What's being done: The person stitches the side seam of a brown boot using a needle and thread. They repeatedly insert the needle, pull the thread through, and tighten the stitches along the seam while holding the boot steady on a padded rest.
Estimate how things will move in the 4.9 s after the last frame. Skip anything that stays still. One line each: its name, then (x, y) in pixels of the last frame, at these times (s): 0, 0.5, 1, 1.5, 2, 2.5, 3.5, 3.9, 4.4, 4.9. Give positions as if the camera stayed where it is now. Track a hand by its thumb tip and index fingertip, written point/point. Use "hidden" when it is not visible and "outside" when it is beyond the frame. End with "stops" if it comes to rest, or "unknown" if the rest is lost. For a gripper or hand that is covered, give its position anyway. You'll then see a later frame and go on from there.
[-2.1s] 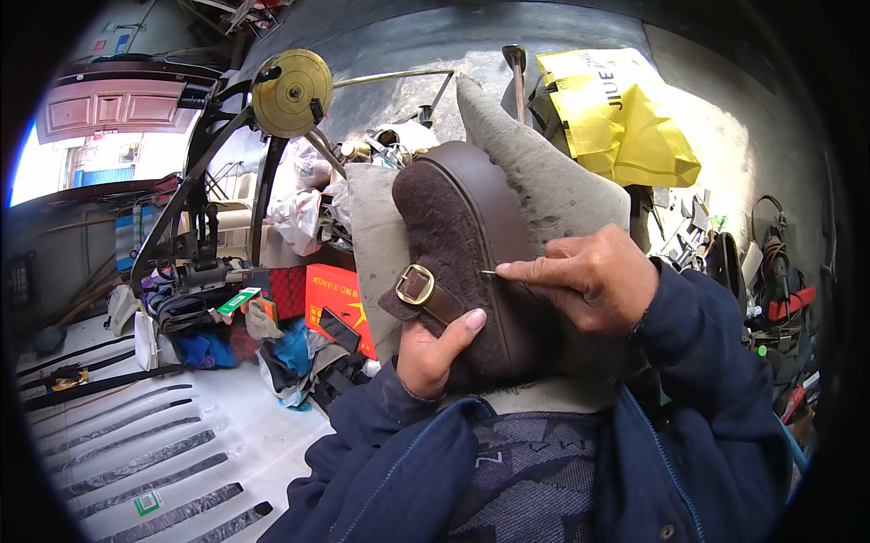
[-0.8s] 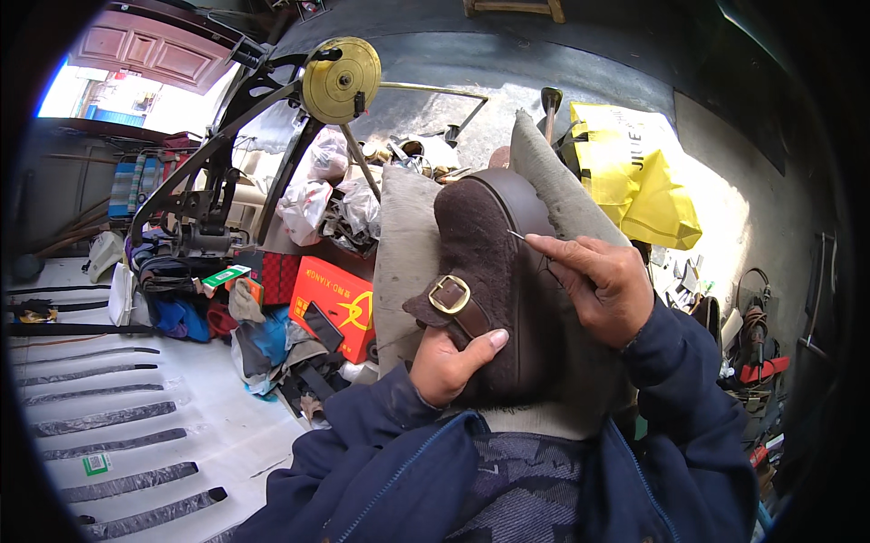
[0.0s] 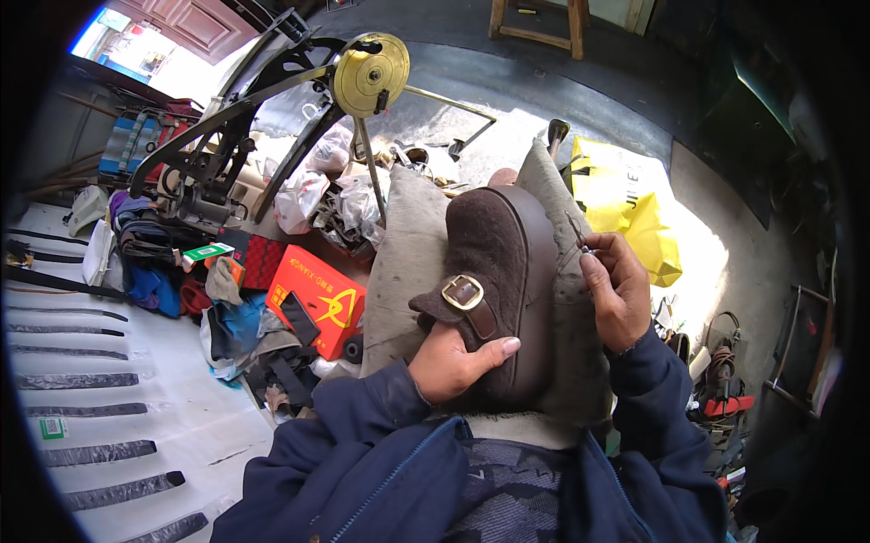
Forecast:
stitching awl needle: (585, 248) (601, 286) (616, 303) (569, 304) (571, 310) (544, 339) (681, 300) (614, 342) (721, 344) (617, 342)
thin dark thread: hidden hidden (448, 350) (498, 331) (546, 311) (533, 324) (531, 321) (588, 329) (552, 307) (429, 349)
left hand: (516, 347)/(515, 315) (535, 350)/(530, 307) (428, 365)/(427, 367) (366, 333)/(378, 355) (352, 334)/(353, 339) (517, 332)/(533, 324) (490, 373)/(489, 366) (331, 340)/(370, 352) (413, 368)/(399, 371) (391, 361)/(398, 385)
right hand: (583, 261)/(582, 248) (572, 293)/(578, 296) (585, 309)/(593, 314) (526, 324)/(558, 315) (561, 319)/(565, 297) (550, 347)/(545, 336) (666, 287)/(654, 265) (589, 342)/(588, 348) (733, 313)/(726, 291) (585, 331)/(579, 337)

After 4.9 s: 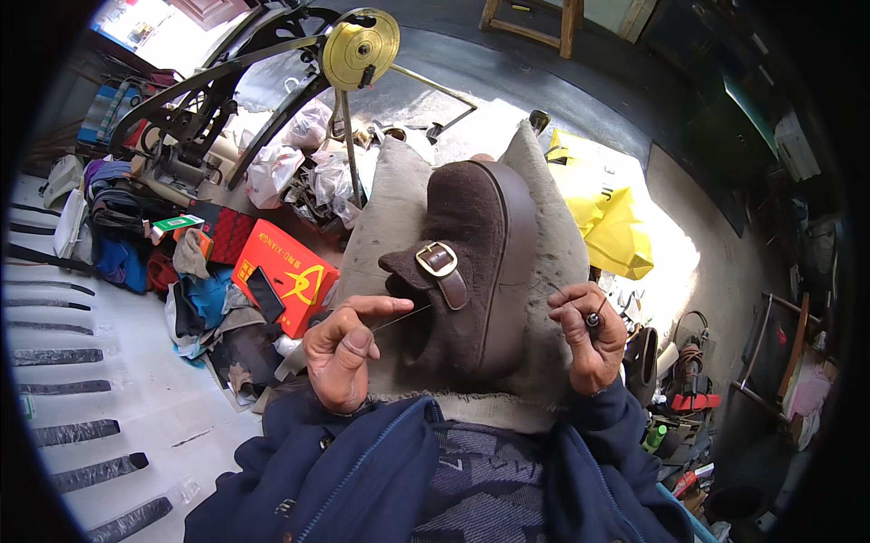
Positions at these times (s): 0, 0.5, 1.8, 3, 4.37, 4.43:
stitching awl needle: (593, 320) (570, 287) (585, 282) (505, 316) (510, 310) (510, 308)
thin dark thread: (401, 318) (386, 292) (533, 304) (580, 300) hidden hidden
left hand: (362, 327)/(368, 355) (282, 265)/(300, 303) (237, 336)/(233, 313) (467, 302)/(457, 263) (470, 308)/(473, 283) (471, 308)/(473, 284)
right hand: (560, 307)/(553, 314) (557, 276)/(548, 306) (578, 274)/(565, 295) (520, 349)/(508, 304) (523, 332)/(506, 303) (523, 329)/(507, 302)

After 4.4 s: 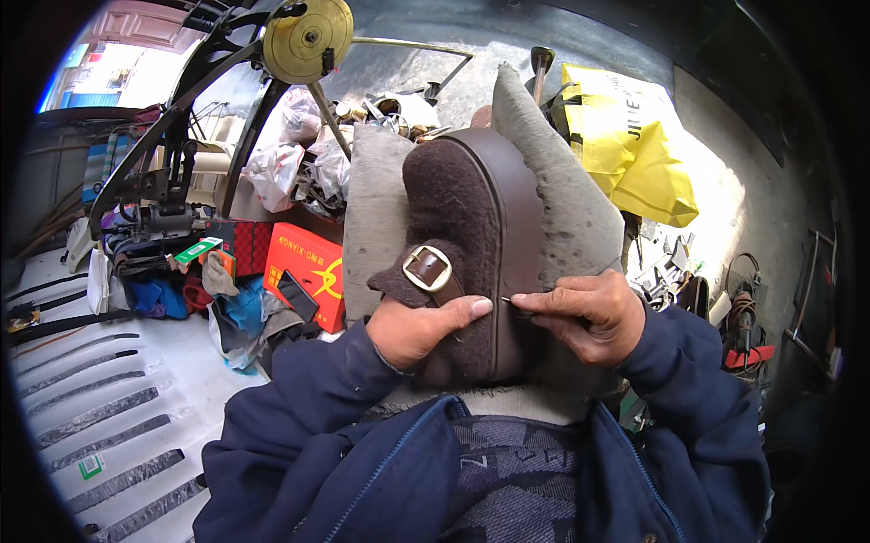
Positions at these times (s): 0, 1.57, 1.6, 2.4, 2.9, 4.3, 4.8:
brown buckled boot: (474, 259) (505, 234) (505, 233) (491, 243) (484, 247) (472, 250) (470, 248)
stitching awl needle: (526, 304) (548, 293) (547, 291) (550, 272) (540, 275) (573, 280) (536, 308)
thin dark thread: hidden hidden hidden hidden (405, 338) (539, 272) (551, 295)
left hand: (481, 308)/(484, 275) (517, 296)/(492, 290) (519, 296)/(494, 290) (445, 295)/(450, 273) (384, 304)/(400, 315) (447, 303)/(475, 268) (500, 331)/(490, 268)
right hand: (545, 325)/(519, 301) (548, 306)/(546, 298) (548, 305)/(547, 297) (546, 283)/(541, 273) (541, 283)/(536, 273) (537, 300)/(590, 284) (525, 322)/(488, 284)

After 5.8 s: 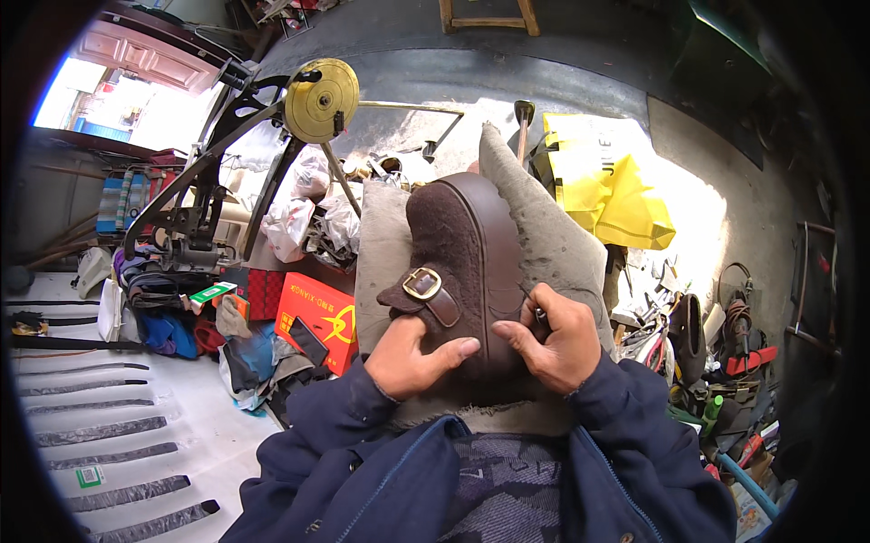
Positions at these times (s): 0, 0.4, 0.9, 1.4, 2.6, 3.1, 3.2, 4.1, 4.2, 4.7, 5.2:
stitching awl needle: (540, 314) (532, 304) (532, 310) (537, 352) (562, 313) (551, 286) (546, 296) (539, 298) (541, 295) (647, 291) (513, 345)
thin dark thread: (523, 293) (515, 299) (504, 306) (493, 313) (422, 358) (521, 286) (519, 304) (515, 311) (515, 308) hidden hidden
left hand: (468, 346)/(461, 328) (335, 320)/(353, 351) (459, 350)/(453, 339) (473, 305)/(474, 298) (353, 331)/(384, 314) (245, 327)/(259, 313) (225, 325)/(236, 310) (263, 375)/(276, 375) (254, 377)/(267, 386) (401, 364)/(411, 326) (471, 325)/(469, 294)
right hand: (499, 330)/(534, 328) (485, 338)/(524, 311) (508, 313)/(517, 305) (535, 353)/(534, 340) (538, 322)/(542, 318) (535, 281)/(534, 309) (529, 291)/(532, 317) (519, 290)/(527, 314) (525, 288)/(526, 311) (648, 306)/(642, 282) (534, 369)/(512, 330)

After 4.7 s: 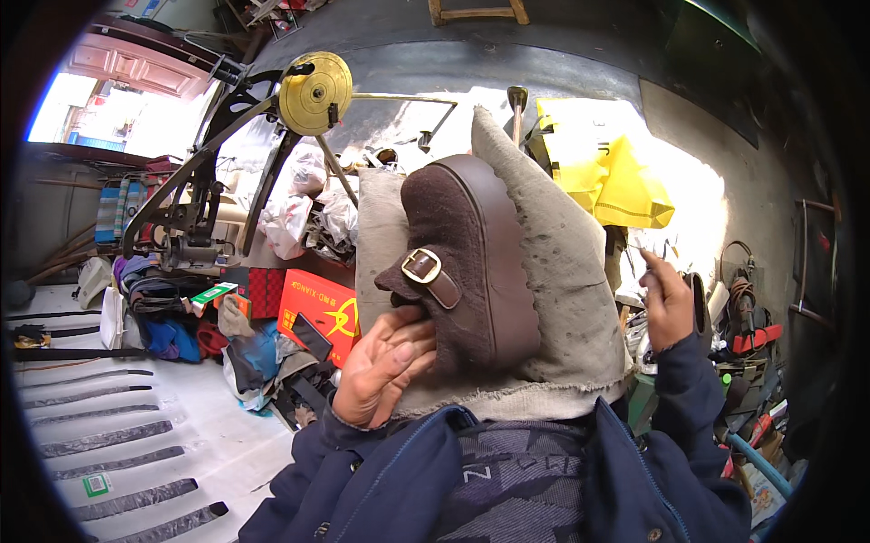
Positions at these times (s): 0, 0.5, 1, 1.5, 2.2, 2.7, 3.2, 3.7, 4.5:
stitching awl needle: (650, 267) (518, 324) (513, 322) (515, 307) (512, 304) (504, 304) (518, 296) (517, 291) (530, 290)
left hand: (405, 348)/(414, 310) (475, 305)/(471, 275) (477, 308)/(473, 278) (480, 311)/(478, 277) (482, 317)/(486, 293) (475, 321)/(478, 288) (426, 317)/(433, 285) (363, 328)/(377, 336) (456, 311)/(474, 268)
right hand: (652, 283)/(644, 259) (541, 348)/(517, 308) (537, 349)/(508, 310) (534, 315)/(506, 305) (534, 317)/(511, 306) (510, 317)/(509, 303) (523, 302)/(515, 296) (522, 300)/(519, 287) (508, 318)/(530, 284)

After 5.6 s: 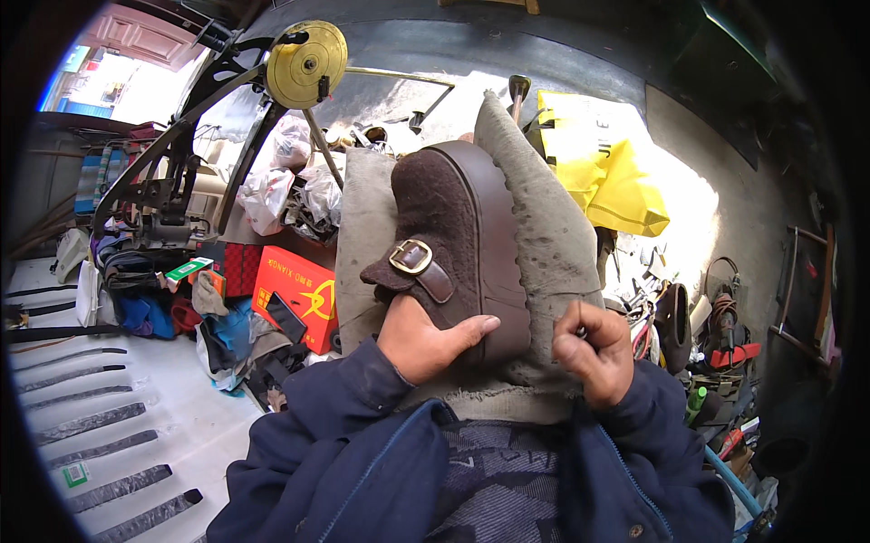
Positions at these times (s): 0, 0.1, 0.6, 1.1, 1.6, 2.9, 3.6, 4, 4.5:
stitching awl needle: (580, 333) (558, 346) (551, 310) (530, 295) (519, 314) (553, 290) (536, 300) (540, 291) (594, 298)
thin dark thread: (514, 305) (514, 322) hidden hidden hidden (490, 247) (496, 257) (498, 256) (565, 240)
left hand: (489, 325)/(474, 277) (492, 320)/(481, 278) (482, 314)/(475, 273) (304, 294)/(329, 330) (469, 321)/(478, 304) (370, 329)/(370, 318) (295, 310)/(321, 337) (289, 322)/(310, 345) (290, 333)/(274, 313)
right hand: (561, 334)/(558, 347) (549, 349)/(558, 367) (531, 318)/(552, 333) (480, 332)/(516, 299) (503, 333)/(513, 311) (539, 292)/(534, 318) (518, 297)/(524, 324) (522, 286)/(526, 314) (596, 314)/(588, 273)

